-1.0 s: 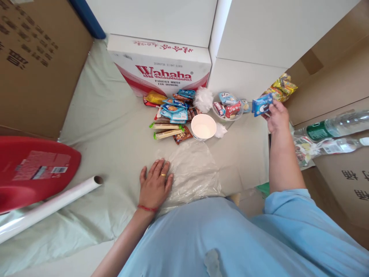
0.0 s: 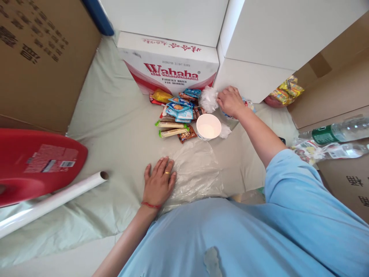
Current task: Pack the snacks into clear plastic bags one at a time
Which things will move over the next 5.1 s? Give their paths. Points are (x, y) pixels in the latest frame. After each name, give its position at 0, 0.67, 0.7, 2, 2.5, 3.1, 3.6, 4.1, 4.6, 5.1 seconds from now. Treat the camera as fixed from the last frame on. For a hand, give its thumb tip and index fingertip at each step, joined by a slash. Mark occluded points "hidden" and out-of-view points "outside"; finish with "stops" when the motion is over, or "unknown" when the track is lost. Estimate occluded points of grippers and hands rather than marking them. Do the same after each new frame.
dark blue cookie packet: (230, 111) (230, 109) (230, 108) (228, 106) (228, 106) (228, 106) (238, 112) (257, 106) stops
light blue snack packet: (250, 104) hidden hidden (253, 105) (243, 99) (242, 100) (252, 108) (272, 102) stops
clear plastic bowl of snacks: (230, 115) (230, 115) (230, 115) (230, 115) (230, 115) (230, 115) (244, 116) (260, 112) stops
right hand: (215, 99)/(216, 98) (231, 113)/(227, 108) (231, 113)/(227, 108) (249, 104)/(252, 106) (244, 96)/(244, 91) (250, 105)/(254, 96) (246, 127)/(243, 126) (256, 125)/(257, 118) (214, 199)/(206, 188) (219, 212)/(211, 202)

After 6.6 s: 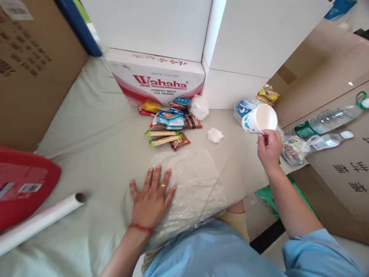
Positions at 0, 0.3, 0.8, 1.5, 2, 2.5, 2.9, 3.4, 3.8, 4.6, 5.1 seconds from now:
white paper cup: (260, 119) (289, 94) hidden hidden hidden hidden hidden hidden hidden hidden hidden
thin translucent plastic bag: (215, 135) (215, 135) (215, 135) (218, 130) (228, 130) stops
crumpled bunch of white plastic bags: (199, 107) (199, 107) (199, 107) (199, 107) (199, 107) (208, 108) stops
brown snack packet with dark stripe: (193, 122) (193, 122) (193, 122) (193, 122) (190, 121) (197, 123) (201, 124) (207, 126) stops
yellow snack packet: (151, 107) (151, 107) (151, 107) (151, 107) (151, 107) (151, 107) (151, 107) (147, 104) (145, 116) (201, 162) (217, 165)
right hand: (261, 136)/(260, 133) (287, 106)/(287, 101) (276, 106)/(272, 102) (213, 141)/(209, 136) (190, 129)/(189, 118) (201, 123)/(199, 123) (186, 109)/(186, 108) (155, 102)/(151, 103) (175, 103)/(173, 102) (199, 168)/(202, 165) (215, 173)/(216, 162)

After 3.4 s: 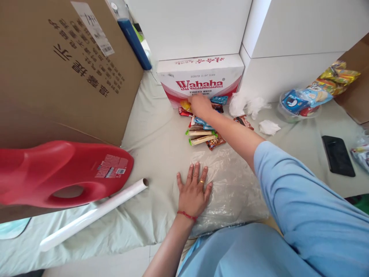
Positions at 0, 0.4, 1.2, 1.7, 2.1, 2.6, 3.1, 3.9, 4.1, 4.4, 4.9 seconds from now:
yellow snack packet: (186, 105) (185, 116) (241, 166) (257, 168) (228, 183) (224, 183) (224, 182) (229, 180) stops
clear plastic bag: (228, 187) (228, 187) (228, 187) (228, 187) (228, 187) (228, 187) (228, 187) (231, 187) (224, 196) (225, 187) (231, 176)
right hand: (193, 102)/(189, 103) (212, 102)/(209, 101) (240, 172)/(241, 168) (255, 177)/(255, 165) (233, 190)/(226, 175) (225, 202)/(221, 178) (235, 189)/(221, 182) (260, 217)/(253, 215) (255, 194)/(246, 192) (242, 168)/(240, 172) (239, 151)/(236, 147)

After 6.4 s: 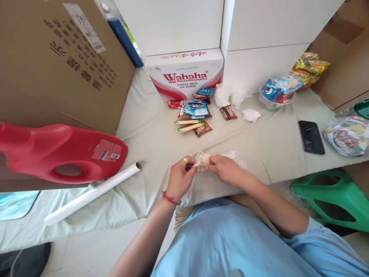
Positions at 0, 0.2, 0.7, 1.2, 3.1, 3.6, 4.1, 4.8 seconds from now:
thin translucent plastic bag: (251, 115) (251, 115) (251, 115) (251, 115) (251, 115) (245, 114) (248, 145) (222, 145)
yellow snack packet: (203, 160) (213, 156) (213, 157) (201, 157) hidden (254, 101) stops
clear plastic bag: (214, 160) (224, 158) (221, 158) (202, 157) hidden (254, 101) stops
left hand: (199, 164)/(197, 167) (212, 162)/(214, 164) (213, 172)/(219, 166) (211, 175)/(218, 167) unknown
right hand: (207, 168)/(206, 168) (213, 171)/(208, 171) (232, 159)/(235, 155) (205, 154)/(205, 153) unknown

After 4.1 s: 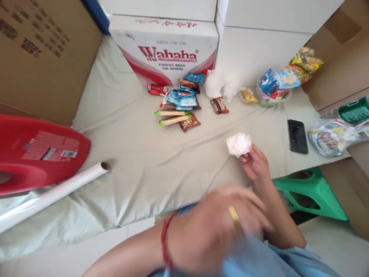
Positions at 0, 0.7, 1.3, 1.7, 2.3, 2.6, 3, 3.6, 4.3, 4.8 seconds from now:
thin translucent plastic bag: (239, 144) (212, 143) (208, 145) (206, 147) (213, 147) (211, 147) (208, 155) (222, 152) (223, 156) (232, 153)
small folded white plastic bag: hidden (256, 131) (239, 110) stops
right hand: (248, 146)/(249, 150) (256, 129)/(255, 133) (216, 145)/(218, 146) (218, 152)/(219, 151) (231, 143)/(231, 147) (232, 146)/(231, 149) (226, 152)/(224, 155) (259, 145)/(258, 147) (257, 144)/(257, 143) (265, 129)/(267, 126)

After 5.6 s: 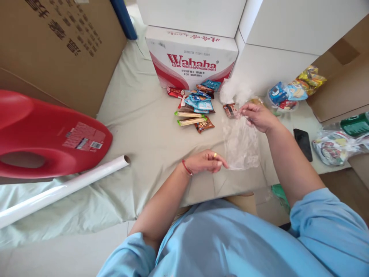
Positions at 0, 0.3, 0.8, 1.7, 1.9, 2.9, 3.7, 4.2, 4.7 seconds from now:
thin translucent plastic bag: (241, 142) (237, 151) (219, 151) (221, 151) (219, 148) (219, 152) (227, 158) (224, 166) (221, 170)
left hand: (224, 162)/(226, 167) (215, 137)/(212, 131) (206, 132)/(203, 134) (203, 132)/(200, 133) (203, 138)/(201, 132) (215, 145)/(203, 137) (212, 156)/(212, 145) (204, 153)/(206, 143) (205, 163)/(204, 149)
right hand: (239, 111)/(241, 111) (225, 128)/(223, 128) (235, 160)/(225, 142) (255, 165)/(254, 166) (236, 168)/(237, 165) (238, 153)/(238, 155) (249, 156)/(249, 159) (234, 135)/(230, 137) (210, 128)/(211, 124)

